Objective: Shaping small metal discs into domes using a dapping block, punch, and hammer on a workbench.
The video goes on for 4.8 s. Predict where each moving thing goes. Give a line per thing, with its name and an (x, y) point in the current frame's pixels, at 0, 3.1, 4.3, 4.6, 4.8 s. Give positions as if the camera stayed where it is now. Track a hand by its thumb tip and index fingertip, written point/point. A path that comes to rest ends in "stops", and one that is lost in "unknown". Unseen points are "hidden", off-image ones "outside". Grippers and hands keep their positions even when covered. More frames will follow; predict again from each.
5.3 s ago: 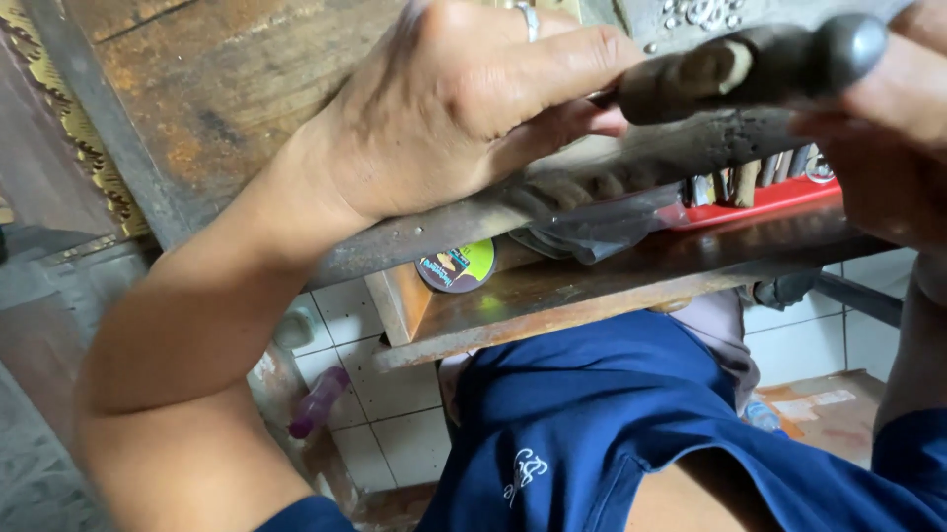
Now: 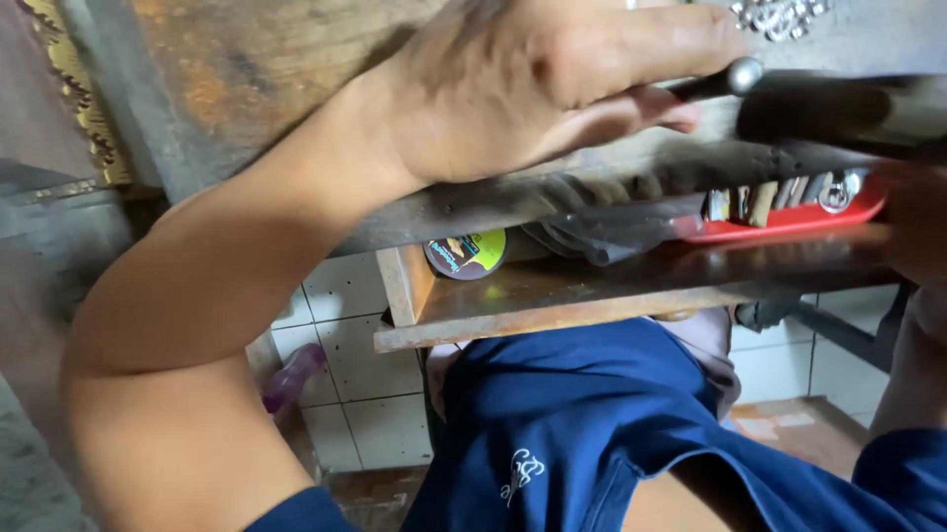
ball-peen hammer: (866, 112) (742, 83) (766, 101) (769, 98) (749, 103)
steel dapping punch: (713, 84) hidden (663, 101) (659, 106) (661, 98)
left hand: (697, 101)/(718, 49) (712, 90)/(724, 65) (680, 111)/(712, 61) (689, 123)/(722, 66) (692, 112)/(719, 68)
right hand: outside/(920, 167) (827, 114)/(811, 83) (851, 109)/(838, 94) (846, 113)/(848, 76) (837, 117)/(837, 85)

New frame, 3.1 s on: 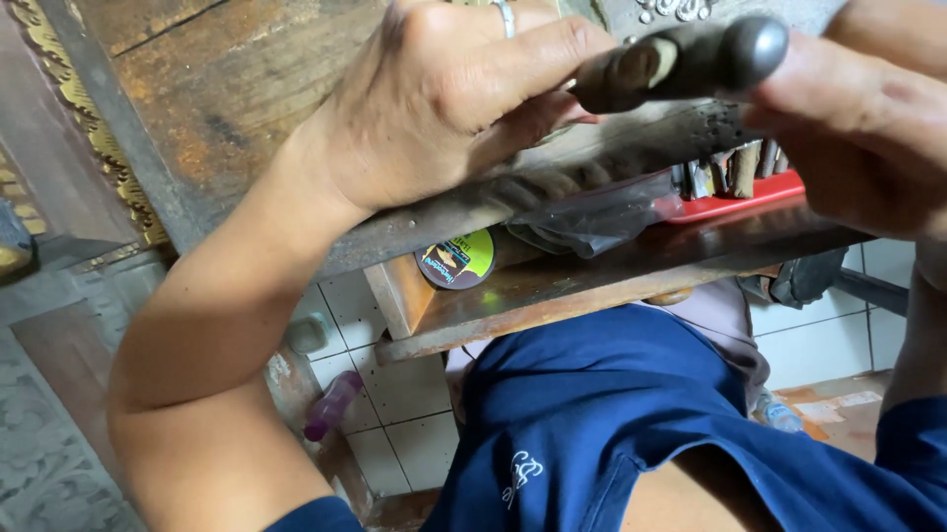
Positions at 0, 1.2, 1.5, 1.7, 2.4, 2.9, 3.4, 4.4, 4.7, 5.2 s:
ball-peen hammer: (678, 65) (678, 81) (678, 79) (660, 86) (713, 89) (687, 33) (679, 32) outside outside outside
steel dapping punch: hidden (557, 101) (547, 107) (543, 100) (569, 89) (508, 104) (522, 108) (549, 114) (547, 118) (584, 99)
left hand: (583, 86)/(610, 59) (570, 109)/(595, 57) (567, 119)/(600, 62) (560, 109)/(597, 64) (583, 105)/(592, 67) (576, 115)/(578, 87) (588, 117)/(562, 87) (572, 135)/(549, 104) (571, 145)/(537, 114) (582, 112)/(543, 104)
right hand: (767, 80)/(742, 54) (764, 75)/(733, 66) (760, 80)/(734, 48) (750, 85)/(728, 58) (836, 95)/(785, 117) (781, 88)/(758, 58) (764, 67)/(752, 15) (905, 22)/(894, 30) (919, 22)/(900, 26) (899, 81)/(872, 50)

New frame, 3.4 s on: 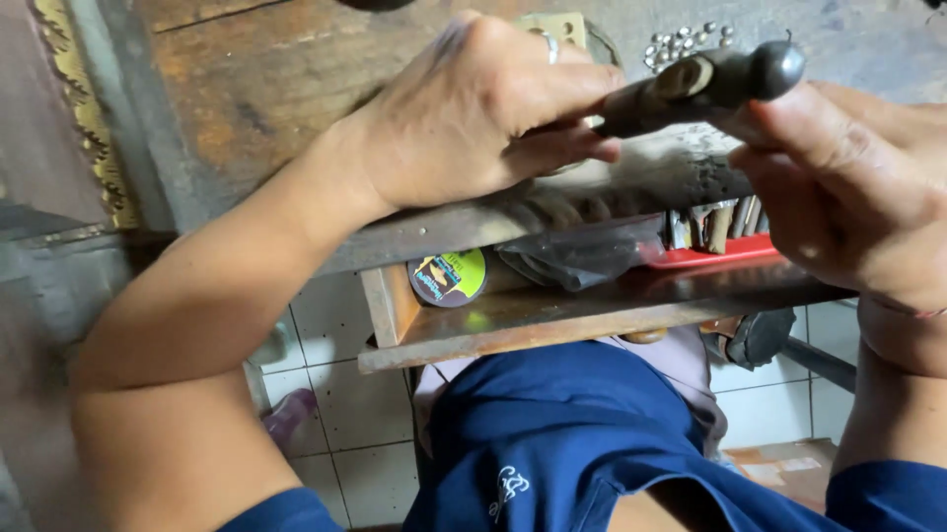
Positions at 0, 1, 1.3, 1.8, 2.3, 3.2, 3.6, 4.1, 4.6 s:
ball-peen hammer: (698, 87) (784, 63) (784, 66) (814, 72) (662, 140) (703, 114) (689, 116) (687, 116) (696, 116)
steel dapping punch: (570, 126) (592, 134) (590, 137) (621, 127) (631, 109) (596, 115) stops
left hand: (629, 140)/(606, 114) (612, 154)/(592, 126) (612, 161)/(579, 134) (615, 139)/(585, 126) (597, 88)/(611, 105) (625, 138)/(633, 93) (619, 123)/(632, 100) (619, 128)/(629, 102) (624, 135)/(627, 100)
right hand: (764, 127)/(764, 80) (862, 116)/(853, 121) (872, 118)/(857, 119) (851, 165)/(831, 136) (731, 166)/(714, 143) (767, 146)/(772, 116) (764, 143)/(774, 111) (764, 144)/(767, 103) (774, 140)/(776, 107)

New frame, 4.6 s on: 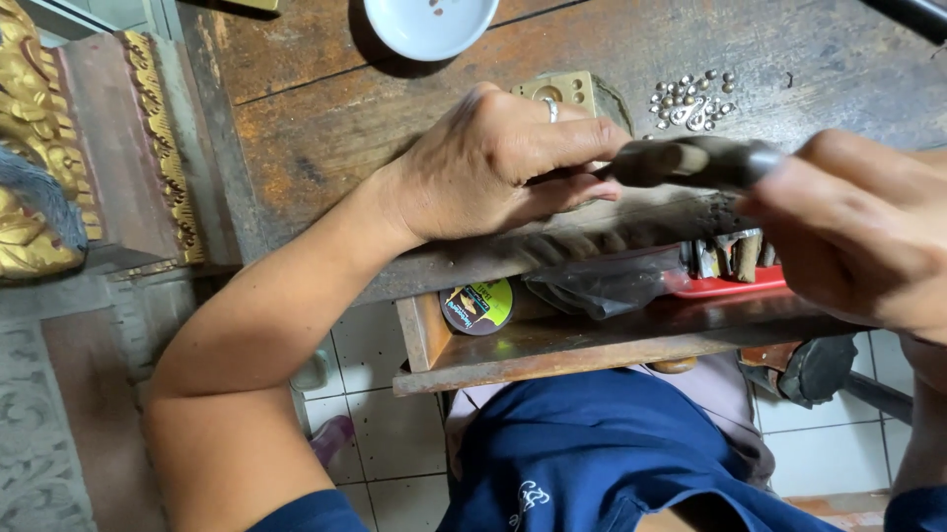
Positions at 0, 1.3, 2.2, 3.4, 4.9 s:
left hand: (619, 185)/(619, 156) (611, 182)/(635, 160) (608, 194)/(628, 162) (610, 192)/(624, 159) (600, 197)/(614, 166)
right hand: (770, 182)/(758, 156) (772, 185)/(749, 171) (779, 200)/(777, 167) (806, 240)/(787, 201) (774, 197)/(761, 172)

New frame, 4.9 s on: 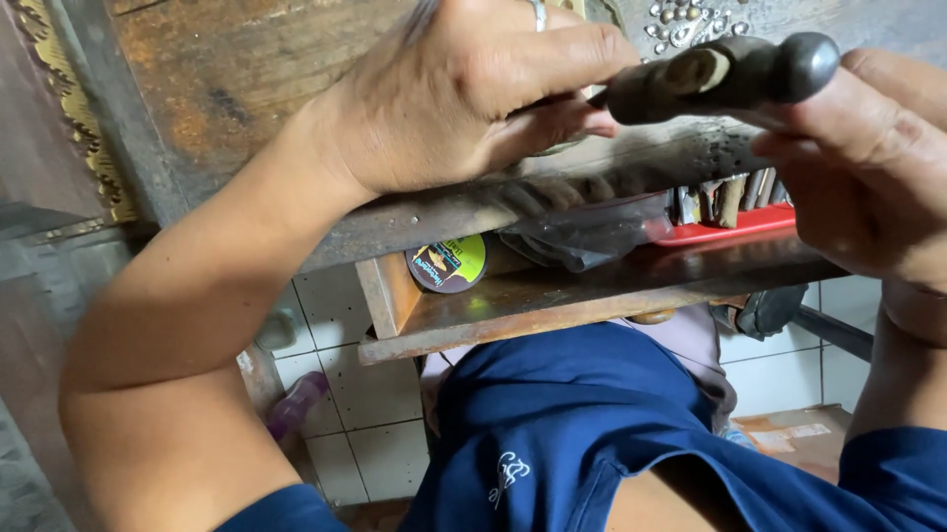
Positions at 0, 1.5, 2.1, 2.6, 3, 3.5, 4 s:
ball-peen hammer: (718, 78) (697, 52) (691, 67) (695, 74) (699, 74) (729, 55) (725, 51)
steel dapping punch: (592, 100) (582, 94) (570, 91) (572, 94) (570, 94) (597, 93) (598, 111)
left hand: (613, 116)/(625, 78) (615, 126)/(616, 78) (611, 120)/(626, 76) (609, 116)/(607, 88) (616, 123)/(610, 88) (624, 117)/(594, 80) (623, 127)/(582, 97)
right hand: (796, 121)/(789, 89) (767, 107)/(775, 50) (766, 111)/(766, 60) (771, 118)/(770, 65) (767, 116)/(772, 63) (787, 103)/(788, 50) (793, 99)/(811, 32)

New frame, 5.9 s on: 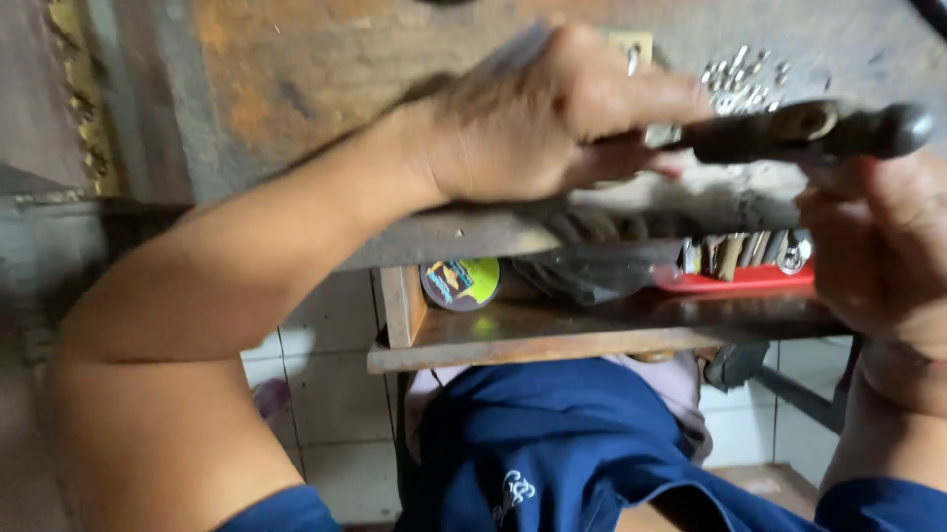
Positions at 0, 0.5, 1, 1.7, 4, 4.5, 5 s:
ball-peen hammer: (808, 132) (844, 162) (803, 145) (804, 137) (821, 183) (894, 143) (796, 157)
steel dapping punch: (669, 139) (697, 159) (674, 159) (680, 153) (705, 139) (705, 112) (684, 160)
left hand: (690, 172)/(711, 114) (681, 176)/(712, 122) (692, 165)/(686, 150) (697, 166)/(678, 137) (690, 161)/(715, 127) (679, 155)/(712, 99) (717, 161)/(725, 140)
right hand: (858, 178)/(838, 170) (876, 220)/(897, 202) (828, 215)/(870, 178) (822, 198)/(871, 165) (871, 238)/(843, 229) (903, 254)/(892, 260) (832, 194)/(807, 147)

